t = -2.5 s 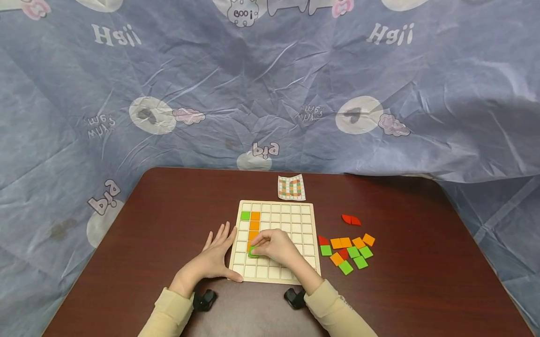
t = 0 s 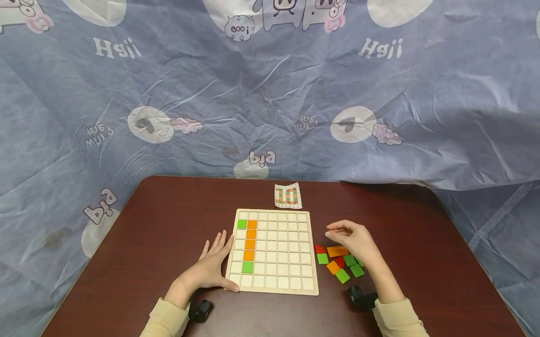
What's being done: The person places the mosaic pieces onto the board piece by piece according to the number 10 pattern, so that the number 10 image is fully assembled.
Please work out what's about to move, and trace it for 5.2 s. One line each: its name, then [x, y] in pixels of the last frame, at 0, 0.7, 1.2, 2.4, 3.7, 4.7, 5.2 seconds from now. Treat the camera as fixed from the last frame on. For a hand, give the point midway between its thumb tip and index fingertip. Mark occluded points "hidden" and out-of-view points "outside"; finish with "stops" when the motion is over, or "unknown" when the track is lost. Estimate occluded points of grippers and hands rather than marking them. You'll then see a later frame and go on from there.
orange square tile: [365, 246] [365, 246] [366, 247] [326, 239] [238, 257] [235, 267] [236, 267]
right hand: [333, 232] [366, 238] [371, 247] [331, 240] [243, 256] [243, 267] [249, 255]

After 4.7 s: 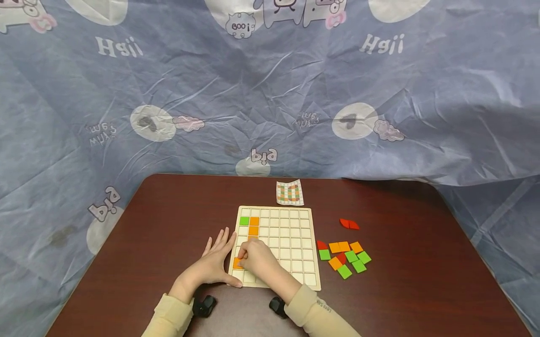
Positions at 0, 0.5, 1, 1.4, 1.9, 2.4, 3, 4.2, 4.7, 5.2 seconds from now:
orange square tile: [343, 246] [343, 246] [343, 246] [343, 246] [343, 246] [343, 246] [346, 248] [310, 239] [279, 245] [262, 254]
right hand: [246, 263] [251, 252] [284, 228] [310, 223] [343, 235] [348, 246] [348, 249] [315, 239] [284, 245] [267, 254]

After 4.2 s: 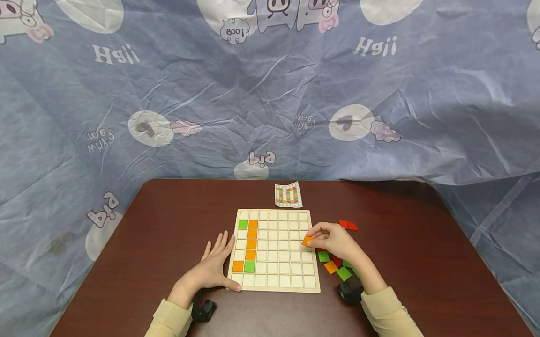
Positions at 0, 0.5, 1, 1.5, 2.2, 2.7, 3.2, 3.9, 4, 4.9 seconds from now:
orange square tile: [308, 241] [277, 247] [260, 257] [260, 267] stops
right hand: [313, 241] [282, 248] [265, 256] [264, 265] [265, 266] [275, 245] [313, 216] [343, 214] [344, 216] [346, 226]

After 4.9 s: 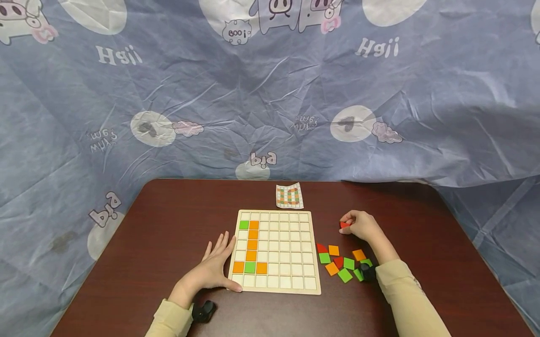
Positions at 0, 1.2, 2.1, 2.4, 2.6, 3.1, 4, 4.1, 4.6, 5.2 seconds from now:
red quarter-circle tile: [344, 226] [293, 219] [274, 224] stops
right hand: [347, 227] [298, 217] [279, 223] [279, 224] [279, 224] [280, 225] [326, 234] [330, 239] [338, 253] [339, 256]

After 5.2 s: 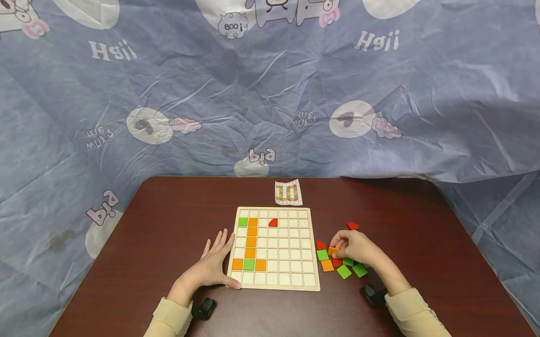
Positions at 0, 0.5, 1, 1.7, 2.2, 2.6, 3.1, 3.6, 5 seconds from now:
orange square tile: [332, 251] [309, 235] [281, 227] [272, 229] stops
right hand: [338, 253] [316, 237] [288, 226] [279, 228] [277, 230] [278, 231] [292, 221] [323, 230] [362, 255]

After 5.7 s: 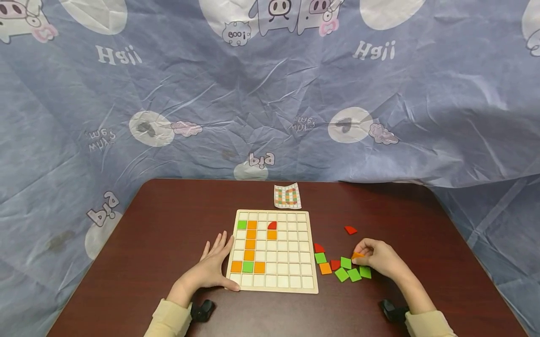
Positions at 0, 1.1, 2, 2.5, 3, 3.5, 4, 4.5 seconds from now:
orange square tile: [359, 256] [290, 241] [271, 243] stops
right hand: [360, 260] [296, 242] [277, 242] [278, 243] [280, 240] [305, 233] [336, 244] [346, 261]

